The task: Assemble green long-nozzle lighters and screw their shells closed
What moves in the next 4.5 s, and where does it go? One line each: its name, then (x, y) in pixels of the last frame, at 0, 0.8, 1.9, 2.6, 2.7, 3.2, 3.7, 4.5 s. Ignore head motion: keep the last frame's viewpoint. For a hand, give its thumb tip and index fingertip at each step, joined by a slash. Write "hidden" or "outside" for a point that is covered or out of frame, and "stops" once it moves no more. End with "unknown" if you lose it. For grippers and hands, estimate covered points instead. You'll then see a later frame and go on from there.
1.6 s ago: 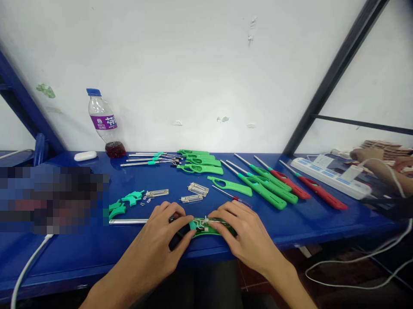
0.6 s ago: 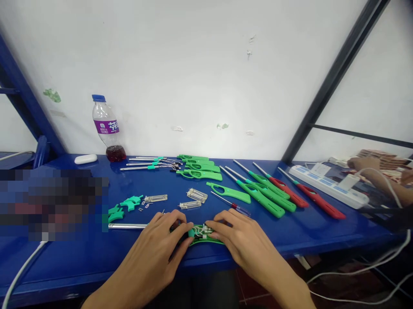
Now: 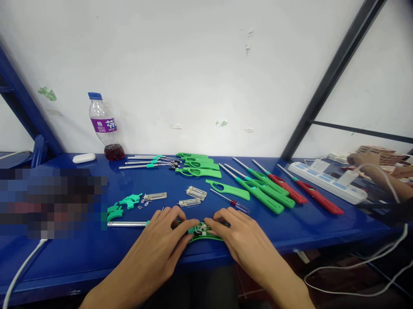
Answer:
green long-nozzle lighter: (196, 230) (195, 230) (180, 231) (180, 231) (180, 231) (180, 230) (181, 231) (185, 226)
green lighter shell half: (229, 189) (225, 188) (202, 226) (198, 228) (198, 229) (198, 229) (198, 229) (205, 226)
left hand: (187, 232)/(200, 225) (187, 229)/(199, 224) (168, 220)/(174, 208) (165, 225)/(173, 224) (164, 226)/(172, 223) (165, 225)/(173, 227) (163, 226)/(170, 231) (165, 218)/(172, 218)
right hand: (213, 229)/(204, 222) (232, 187)/(226, 177) (207, 231)/(195, 212) (201, 236)/(191, 224) (199, 236)/(191, 224) (205, 233)/(197, 224) (204, 237)/(199, 228) (198, 243)/(199, 225)

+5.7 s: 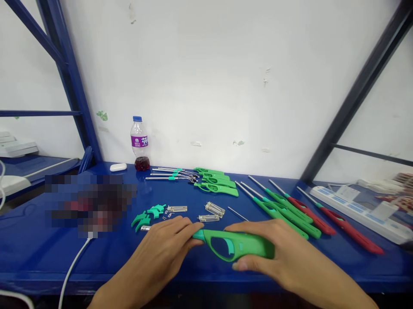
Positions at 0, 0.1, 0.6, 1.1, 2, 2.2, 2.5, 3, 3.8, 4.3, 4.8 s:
green long-nozzle lighter: (214, 241) (212, 239) (211, 240) (208, 241) (207, 239) (206, 243) (208, 245) stops
small screwdriver with red and clear handle: (245, 219) (245, 219) (245, 219) (245, 219) (248, 220) (254, 214) (258, 207) (253, 205) (248, 214) (238, 214) (236, 216)
tiny screw: hidden hidden hidden hidden hidden hidden hidden (188, 224) (192, 232) (204, 227) (207, 229)
left hand: (199, 236)/(205, 227) (197, 235)/(203, 229) (189, 231)/(201, 228) (192, 234)/(201, 236) (190, 238)/(202, 236) (183, 243)/(197, 246) (170, 220)/(181, 220) (185, 217)/(185, 226) (194, 230)/(191, 239) (202, 228)/(205, 226) (204, 232)/(211, 234)
right hand: (233, 264)/(226, 232) (237, 254)/(229, 229) (230, 244)/(221, 230) (228, 249)/(218, 233) (250, 221)/(253, 224) (257, 215)/(258, 220) (258, 205)/(260, 205) (254, 202)/(258, 209) (247, 201)/(247, 204) (238, 201)/(239, 209) (234, 205)/(234, 210)

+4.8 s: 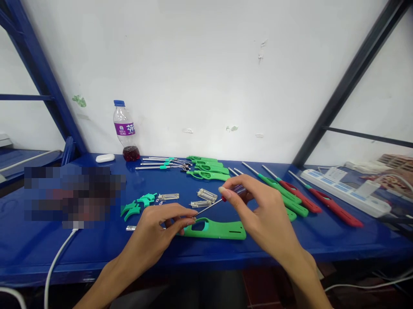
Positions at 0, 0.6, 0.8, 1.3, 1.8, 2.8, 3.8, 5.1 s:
green long-nozzle lighter: (197, 230) (197, 230) (197, 230) (197, 230) (197, 230) (197, 226) (175, 228) (172, 229)
small screwdriver with red and clear handle: (223, 199) (220, 206) (221, 204) (222, 199) (237, 197) (259, 204) (230, 200) (229, 203)
tiny screw: (196, 215) (199, 220) (199, 218) (200, 217) (219, 218) hidden hidden hidden
left hand: (193, 217)/(200, 218) (196, 220)/(201, 221) (196, 220)/(202, 220) (197, 220)/(203, 218) (216, 219)/(221, 212) (239, 225)/(246, 217) (203, 231)/(217, 223) (205, 231)/(218, 223)
right hand: (222, 189)/(222, 194) (217, 199)/(212, 201) (217, 199)/(212, 200) (218, 197)/(216, 185) (235, 190)/(229, 180) (253, 197)/(249, 199) (229, 189)/(221, 186) (230, 190)/(215, 184)

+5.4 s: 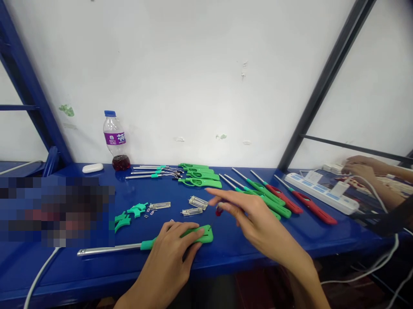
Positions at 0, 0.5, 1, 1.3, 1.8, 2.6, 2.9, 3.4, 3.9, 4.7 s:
green long-nozzle lighter: (165, 239) (164, 240) (165, 241) (164, 241) (164, 241) (165, 241) (165, 240) (165, 240) (168, 244) (173, 213)
small screwdriver with red and clear handle: (219, 211) (218, 211) (214, 209) (215, 212) (216, 209) (215, 208) (218, 206) (238, 196) (224, 203) (224, 203)
left hand: (197, 240)/(209, 231) (197, 240)/(208, 232) (197, 239)/(209, 233) (196, 238)/(207, 233) (197, 239)/(208, 234) (196, 239)/(210, 235) (198, 239)/(211, 234) (196, 238)/(212, 231) (182, 245)/(213, 230) (148, 213)/(174, 194)
right hand: (221, 202)/(205, 191) (215, 202)/(205, 195) (209, 201)/(205, 202) (217, 202)/(199, 199) (210, 200)/(206, 195) (207, 200)/(204, 195) (210, 206)/(206, 196) (231, 196)/(234, 196) (209, 219)/(205, 222) (228, 195)/(187, 199)

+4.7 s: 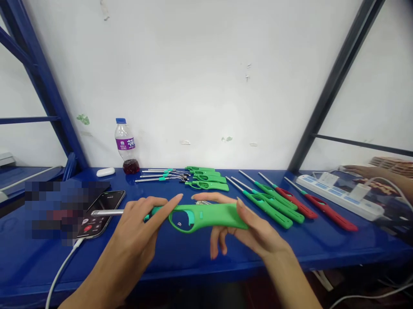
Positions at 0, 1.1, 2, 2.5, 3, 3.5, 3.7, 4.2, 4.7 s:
green long-nozzle lighter: (181, 215) (242, 180) (279, 180) (283, 179) (279, 194) (258, 200) (251, 201) (257, 209) (257, 209)
left hand: (157, 215)/(181, 196) (190, 228)/(203, 229) (192, 230)/(199, 242) (194, 231)/(198, 245) (195, 233)/(199, 244) (194, 233)/(199, 242) (193, 232)/(199, 242) (193, 236)/(200, 244) (195, 237)/(202, 244)
right hand: (235, 197)/(193, 201) (241, 204)/(248, 200) (281, 204)/(285, 199) (282, 203)/(291, 197) (284, 212)/(275, 208) (262, 218)/(252, 212) (254, 216)/(245, 211) (225, 194)/(221, 192) (213, 193)/(212, 186)

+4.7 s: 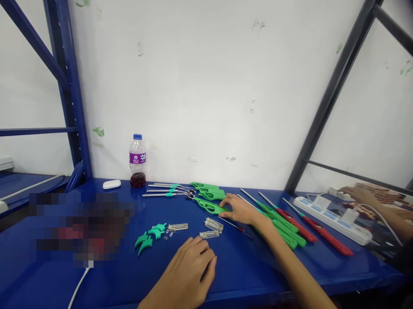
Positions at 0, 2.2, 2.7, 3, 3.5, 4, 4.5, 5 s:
green lighter shell half: (213, 208) (236, 213) stops
metal nozzle tube with teal collar and wires: (168, 195) (168, 195) (170, 196) (176, 196) (187, 238) (190, 251) stops
left hand: (211, 259)/(217, 267) (168, 194)/(167, 187) (172, 202)/(172, 194) (171, 195)/(174, 193) (187, 239)/(188, 237) (190, 252)/(195, 247) (189, 253)/(198, 250) (188, 252)/(198, 251)
right hand: (221, 212)/(218, 204) (234, 270)/(230, 267) (236, 267)/(230, 265) (237, 268)/(229, 252) (236, 267)/(230, 252) (237, 268)/(230, 253) stops

